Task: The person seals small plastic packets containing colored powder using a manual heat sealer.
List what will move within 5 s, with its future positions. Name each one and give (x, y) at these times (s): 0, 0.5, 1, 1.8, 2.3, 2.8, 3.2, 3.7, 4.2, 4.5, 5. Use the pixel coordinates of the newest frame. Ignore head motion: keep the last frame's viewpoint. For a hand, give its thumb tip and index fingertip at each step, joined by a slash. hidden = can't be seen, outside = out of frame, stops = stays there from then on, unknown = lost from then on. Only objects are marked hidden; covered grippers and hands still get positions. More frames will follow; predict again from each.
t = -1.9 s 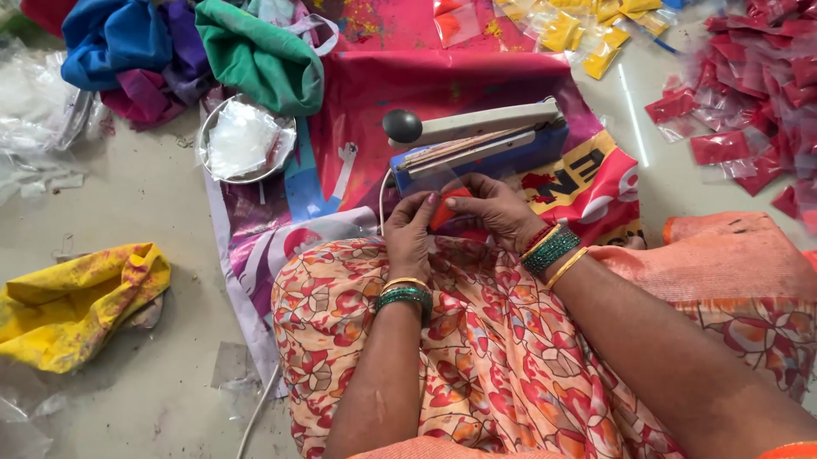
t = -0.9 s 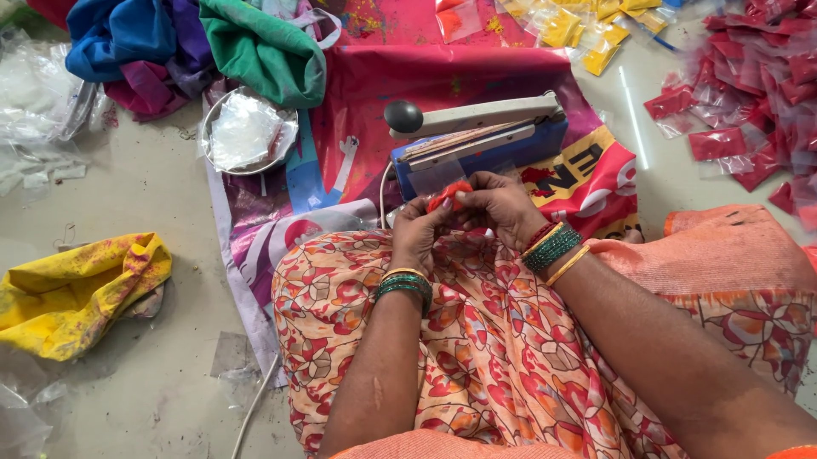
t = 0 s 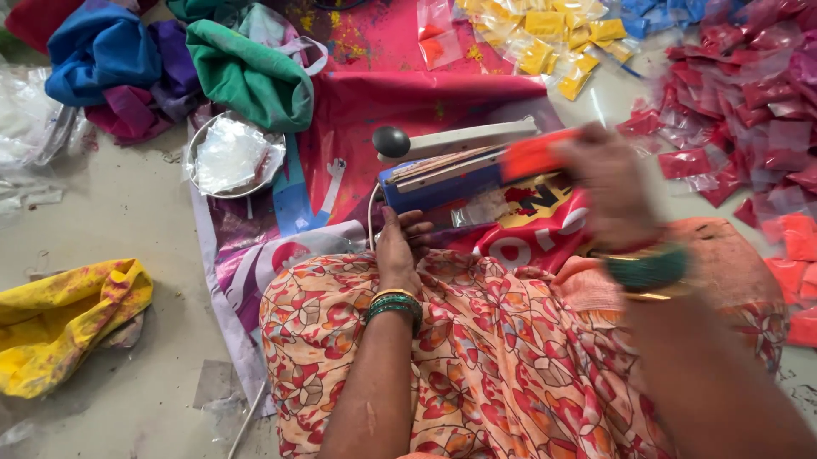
small clear packet of orange powder: (438, 51) (438, 51) (438, 51) (445, 34) (482, 222) (473, 223) (471, 223) (462, 212) (464, 215) (469, 221) (459, 206)
left hand: (383, 207)/(419, 215) (411, 213)/(441, 221) (424, 203)/(443, 213) (443, 213)/(452, 212) (478, 233)/(478, 202) (457, 216)/(464, 212) (452, 213)/(455, 211) (440, 205)/(447, 200) (445, 208)/(448, 204) (448, 208)/(453, 205) (431, 202)/(438, 200)
right hand: (563, 144)/(562, 143) (666, 148)/(672, 144) (468, 78)/(469, 78) (469, 26)/(476, 23) (500, 223)/(492, 213) (497, 231)/(491, 207) (485, 249)/(488, 208) (482, 209)/(478, 197) (483, 212)/(479, 206) (493, 210)/(490, 209) (464, 231)/(461, 212)

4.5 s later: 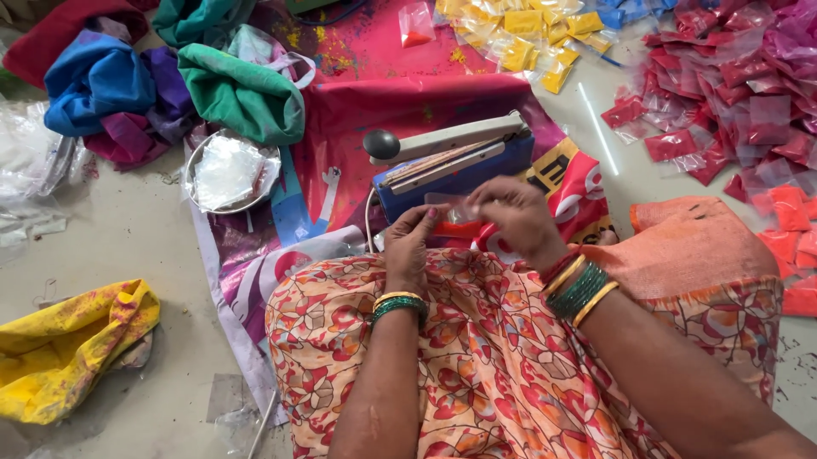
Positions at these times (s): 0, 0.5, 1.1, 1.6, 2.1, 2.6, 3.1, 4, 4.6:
small clear packet of orange powder: (456, 219) (445, 206) (436, 200) (425, 207) (448, 170) (449, 165) stops
left hand: (433, 209)/(439, 205) (416, 204)/(423, 201) (410, 198)/(415, 193) (359, 192)/(361, 193) (419, 100)/(402, 99) (415, 129)/(387, 119) (412, 124)/(382, 120) (420, 127)/(386, 112) (416, 224)/(420, 226)
right hand: (478, 207)/(475, 206) (452, 231)/(447, 211) (445, 215)/(441, 203) (437, 210)/(433, 207) (454, 165)/(450, 168) (455, 162)/(451, 161) (499, 156)/(484, 171) (469, 160)/(453, 171) (461, 164)/(455, 168)

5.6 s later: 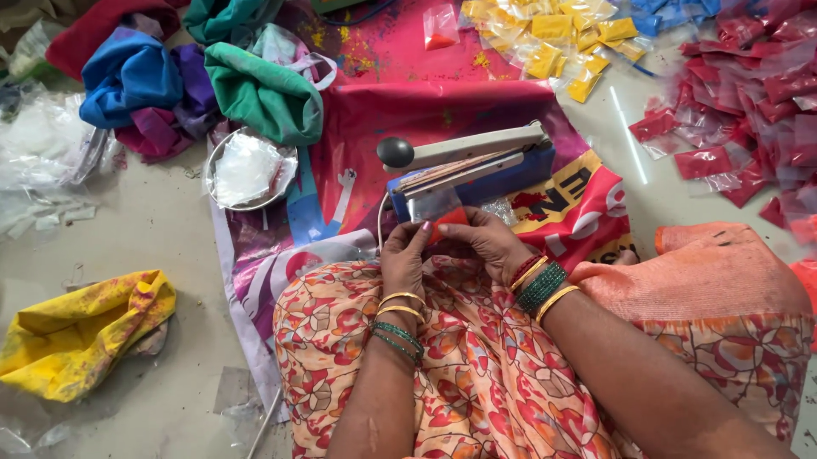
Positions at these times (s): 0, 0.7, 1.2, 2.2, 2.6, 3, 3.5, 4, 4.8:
small clear packet of orange powder: (440, 215) (433, 210) (432, 216) (437, 211) (435, 217) (613, 170) hidden hidden hidden
left hand: (422, 223)/(420, 220) (416, 222)/(415, 219) (432, 231)/(425, 223) (430, 221)/(427, 221) (419, 215)/(424, 221) (398, 214)/(437, 227) (457, 241)/(463, 247) (471, 260)/(469, 265) (472, 254)/(472, 260)
right hand: (445, 227)/(443, 215) (443, 225)/(443, 219) (445, 223)/(443, 221) (449, 226)/(446, 213) (445, 232)/(440, 218) (633, 174)/(623, 168) (651, 175)/(660, 154) (440, 75)/(438, 55) (462, 90)/(460, 86)

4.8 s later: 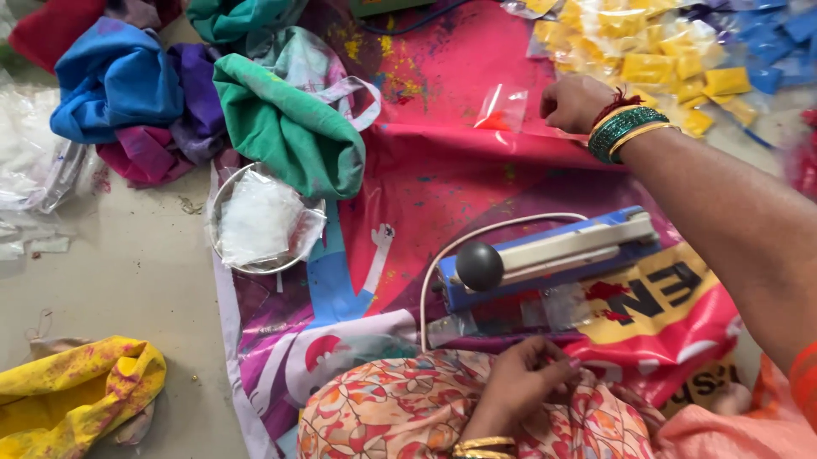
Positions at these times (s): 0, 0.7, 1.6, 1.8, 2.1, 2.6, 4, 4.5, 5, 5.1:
small clear packet of orange powder: (499, 115) (504, 109) (605, 383) (583, 367) (575, 357) (563, 347) (555, 323) (550, 340) (550, 331) (549, 328)
left hand: (574, 362)/(567, 364) (585, 367)/(573, 367) (594, 377)/(596, 351) (574, 353)/(573, 342) (552, 335)/(550, 326) (550, 327)/(545, 324) (543, 318)/(539, 313) (526, 314)/(523, 315) stops
right hand: (551, 119)/(548, 111) (517, 107)/(523, 82) (623, 370)/(619, 354) (597, 362)/(598, 352) (595, 363)/(607, 330) (578, 341)/(573, 335) (564, 345)/(558, 325) (561, 340)/(561, 334) (581, 315)/(579, 312) (577, 317)/(571, 309)

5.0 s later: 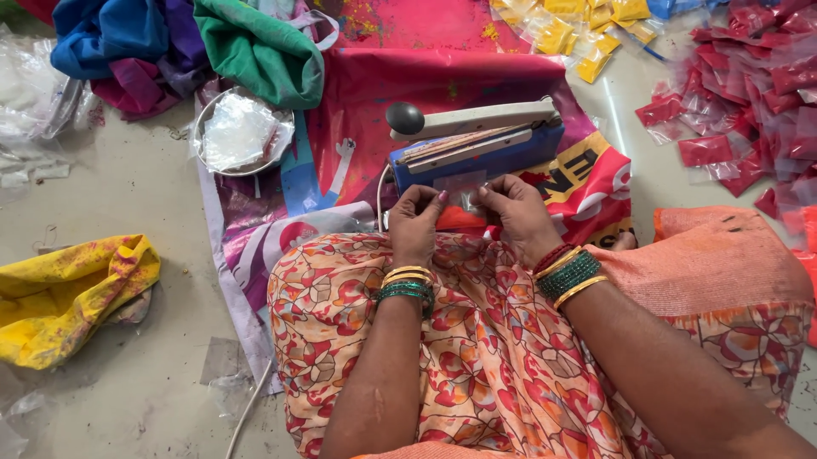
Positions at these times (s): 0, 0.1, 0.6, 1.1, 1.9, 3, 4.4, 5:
small clear packet of orange powder: (461, 207) (459, 203) (455, 194) (462, 176) (472, 157) (472, 155) (476, 158) (461, 184)
left hand: (444, 193)/(443, 197) (441, 192)/(439, 196) (433, 186)/(421, 183) (435, 70)/(396, 62) (437, 100)/(396, 89) (441, 103)/(398, 93) (442, 200)/(443, 202) (441, 206)/(437, 200)
right hand: (481, 190)/(482, 190) (477, 191)/(476, 189) (466, 202)/(464, 197) (468, 179)/(462, 179) (474, 156)/(474, 157) (516, 146)/(494, 164) (491, 155)/(486, 152) (480, 173)/(475, 166)

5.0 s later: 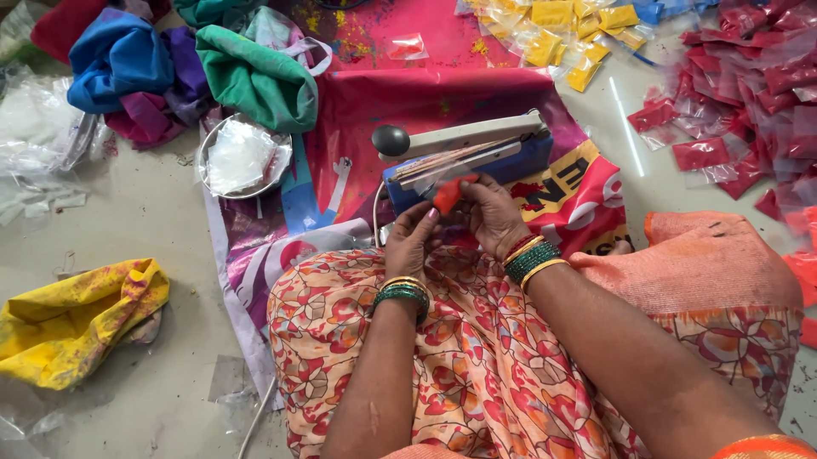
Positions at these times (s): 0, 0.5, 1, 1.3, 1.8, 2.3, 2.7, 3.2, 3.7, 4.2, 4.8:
small clear packet of orange powder: (449, 191) (439, 204) (452, 220) (449, 220) (450, 223) (447, 225) (444, 220) (437, 210) (439, 207) (451, 213) (450, 219)
left hand: (432, 213)/(429, 207) (425, 208)/(423, 204) (441, 217)/(440, 214) (436, 217)/(437, 215) (438, 217)/(439, 218) (432, 213)/(434, 218) (425, 211)/(430, 214) (416, 204)/(421, 206) (416, 204)/(421, 204) (431, 209)/(435, 208) (435, 215)/(437, 211)
right hand: (467, 180)/(462, 174) (451, 203)/(448, 195) (452, 209)/(455, 202) (451, 211)/(449, 204) (451, 212)/(451, 208) (445, 216)/(446, 214) (451, 212)/(449, 211) (452, 215)/(450, 209) (451, 204)/(451, 203) (454, 194)/(454, 193) (452, 190)/(459, 177)

